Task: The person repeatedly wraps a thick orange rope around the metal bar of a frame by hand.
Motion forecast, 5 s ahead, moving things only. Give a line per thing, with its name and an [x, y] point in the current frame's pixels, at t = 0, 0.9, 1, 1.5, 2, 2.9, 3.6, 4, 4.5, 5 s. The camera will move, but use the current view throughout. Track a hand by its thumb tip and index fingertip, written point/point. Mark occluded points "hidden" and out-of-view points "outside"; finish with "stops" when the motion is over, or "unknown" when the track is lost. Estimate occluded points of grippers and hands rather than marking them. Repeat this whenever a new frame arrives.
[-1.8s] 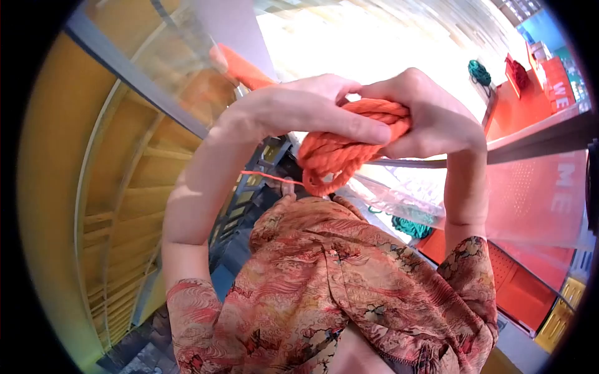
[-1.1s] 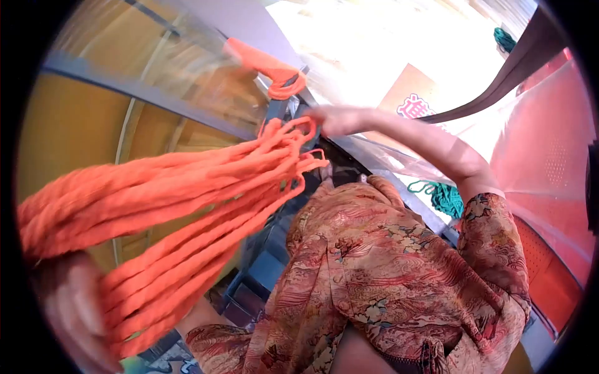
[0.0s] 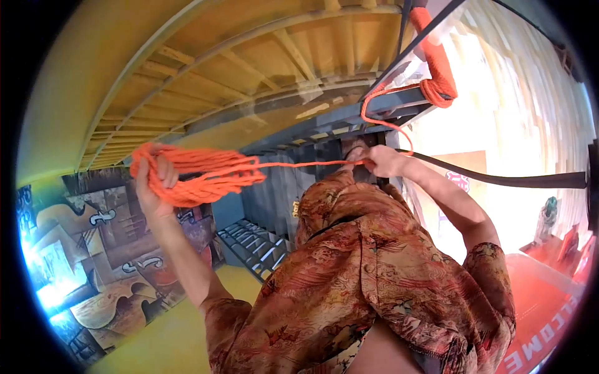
coiled orange rope: [195, 175] [235, 161] [250, 162] [285, 154] [258, 159] [210, 126] [272, 154] [232, 118] [222, 152] [165, 144]
clear plastic curtain strip with gray edges: [416, 37] [416, 37] [416, 37] [416, 37] [416, 37] [423, 4] [187, 7] [87, 70] hidden hidden
left hand: [141, 158]/[156, 146] [207, 147]/[227, 145] [232, 147]/[250, 146] [265, 148]/[271, 146] [233, 159]/[249, 142] [193, 129]/[196, 121] [282, 123]/[269, 122] [204, 109]/[215, 115] [193, 133]/[204, 137] [101, 153]/[119, 145]
right hand: [371, 167]/[362, 162] [333, 134]/[323, 125] [322, 130]/[313, 111] [291, 106]/[283, 114] [322, 179]/[308, 165] [362, 44]/[384, 43] [192, 111]/[191, 105] [130, 177]/[136, 174] [59, 144]/[62, 139] unknown

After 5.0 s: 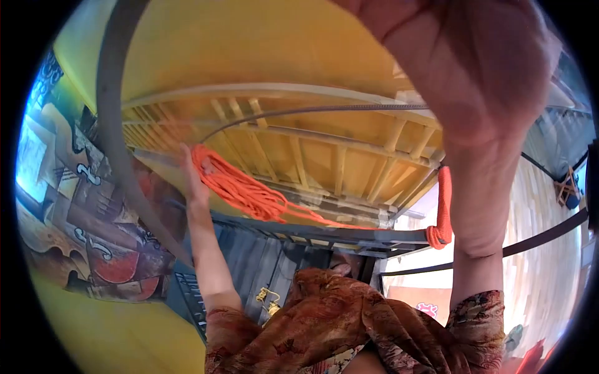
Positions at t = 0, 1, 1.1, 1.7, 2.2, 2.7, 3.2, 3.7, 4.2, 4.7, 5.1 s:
coiled orange rope: [239, 187] [256, 102] [258, 109] [272, 118] [267, 125] [276, 218] [282, 222] [287, 232] [285, 235] [283, 237] [279, 244]
clear plastic curtain strip with gray edges: [271, 61] [365, 21] [365, 29] [349, 36] [293, 36] [307, 36] [326, 44] [311, 40] [316, 37] [322, 34] [312, 34]
left hand: [180, 146]/[199, 155] [250, 33]/[243, 56] [264, 40]/[252, 62] [277, 31]/[262, 44] [313, 101]/[294, 118] [291, 213]/[287, 232] [297, 218]/[294, 229] [298, 226]/[295, 239] unknown
right hand: outside outside outside [245, 56]/[209, 41] outside outside [263, 1]/outside outside unknown

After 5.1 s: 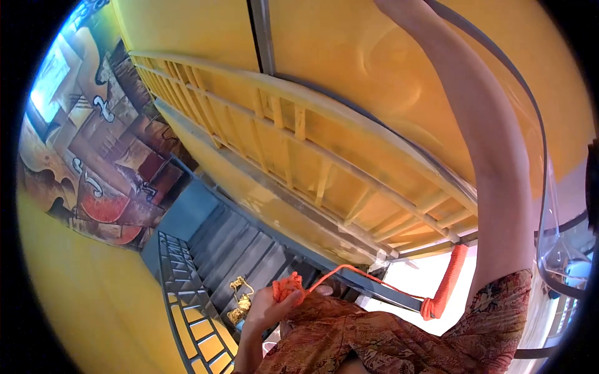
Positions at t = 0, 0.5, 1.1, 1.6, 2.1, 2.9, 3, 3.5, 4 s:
coiled orange rope: [288, 287] [282, 295] [300, 293] [294, 290] [215, 222] [268, 273] [297, 257] [415, 258] [421, 293]
clear plastic curtain strip with gray edges: [398, 65] [395, 71] [424, 105] [516, 261] stops
left hand: [298, 293]/[296, 290] [298, 300]/[294, 300] [312, 300]/[306, 303] [280, 295]/[277, 280] [136, 193]/[143, 181] [188, 169]/[190, 155] [233, 164]/[229, 169] [415, 262]/[412, 262] [431, 293]/[430, 294]
right hand: outside outside [301, 29]/[300, 21] [335, 260]/[334, 254] [426, 291]/[429, 282] [408, 283]/[409, 285] [412, 279]/[414, 279] [428, 326]/[431, 322] [437, 305]/[433, 304]

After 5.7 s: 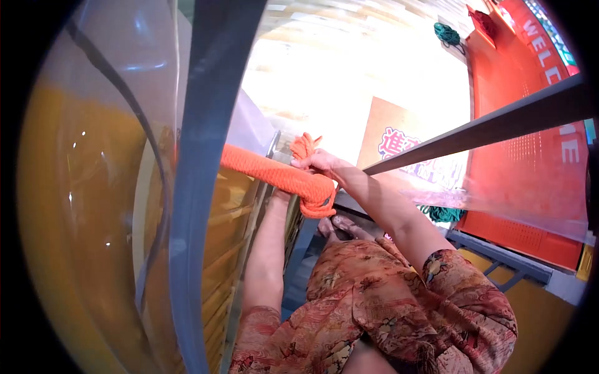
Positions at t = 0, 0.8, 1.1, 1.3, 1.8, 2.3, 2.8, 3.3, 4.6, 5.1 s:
coiled orange rope: [304, 151] [344, 197] [311, 260] [310, 306] outside outside [250, 316] hidden outside [329, 320]
left hand: [297, 162]/[310, 157] [278, 236]/[280, 221] [306, 309]/[317, 290] [309, 348]/[315, 332] outside outside [233, 320]/[239, 317] [257, 174]/[267, 169] outside outside
right hand: [293, 161]/[293, 163] [328, 230]/[324, 225] [315, 336]/[299, 300] [333, 372]/[312, 356] [323, 254]/[333, 242] [264, 242]/[268, 251] [288, 148]/[288, 154] [283, 195]/[277, 185] outside [322, 143]/[328, 153]

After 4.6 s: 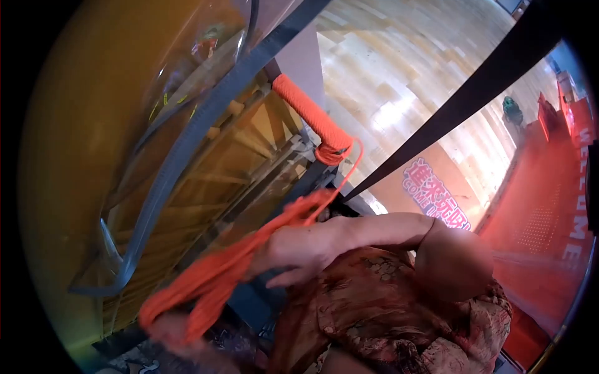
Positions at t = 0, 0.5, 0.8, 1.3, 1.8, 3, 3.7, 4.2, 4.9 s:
coiled orange rope: [220, 271] [282, 283] [230, 371] [184, 317] [208, 310] [341, 135] [332, 122] [219, 272] outside
left hand: [162, 329]/[157, 321] [160, 360]/[160, 358] [182, 368]/[184, 367] [175, 359]/[178, 359] [163, 315]/[172, 324] [303, 116]/[309, 120] [343, 113]/[357, 116] [110, 342]/[122, 335] outside
right hand: [275, 285]/[248, 272] [362, 109]/[363, 121] [355, 147]/[351, 157] [383, 76]/[369, 98] [370, 76]/[365, 76] [328, 126]/[327, 126] [343, 168]/[348, 131] [347, 119]/[340, 122] [357, 209]/[355, 206]

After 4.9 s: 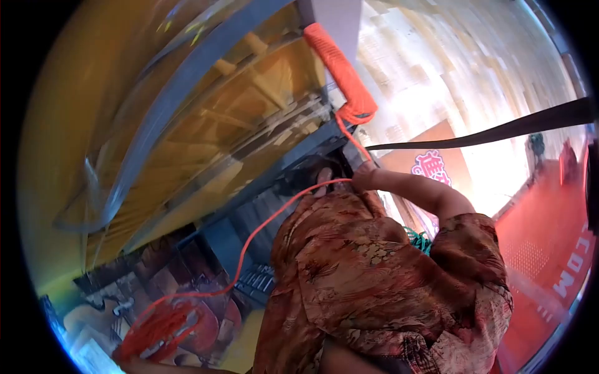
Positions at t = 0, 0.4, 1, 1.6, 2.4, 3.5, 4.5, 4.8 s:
coiled orange rope: [161, 329] [169, 306] [165, 272] [193, 258] [221, 221] [183, 204] [360, 79] [368, 87]
left hand: [116, 355]/[113, 351] [118, 331]/[125, 339] [123, 277]/[130, 256] [166, 253]/[181, 241] [190, 214]/[202, 205] [155, 211]/[161, 199] [331, 75]/[342, 81] [331, 79]/[341, 86]
right hand: [360, 184]/[360, 181] [341, 191]/[342, 180] [267, 173]/[263, 175] [249, 185]/[234, 178] [268, 290]/[241, 297] [251, 156]/[242, 152] [357, 85]/[352, 84] [362, 94]/[359, 93]

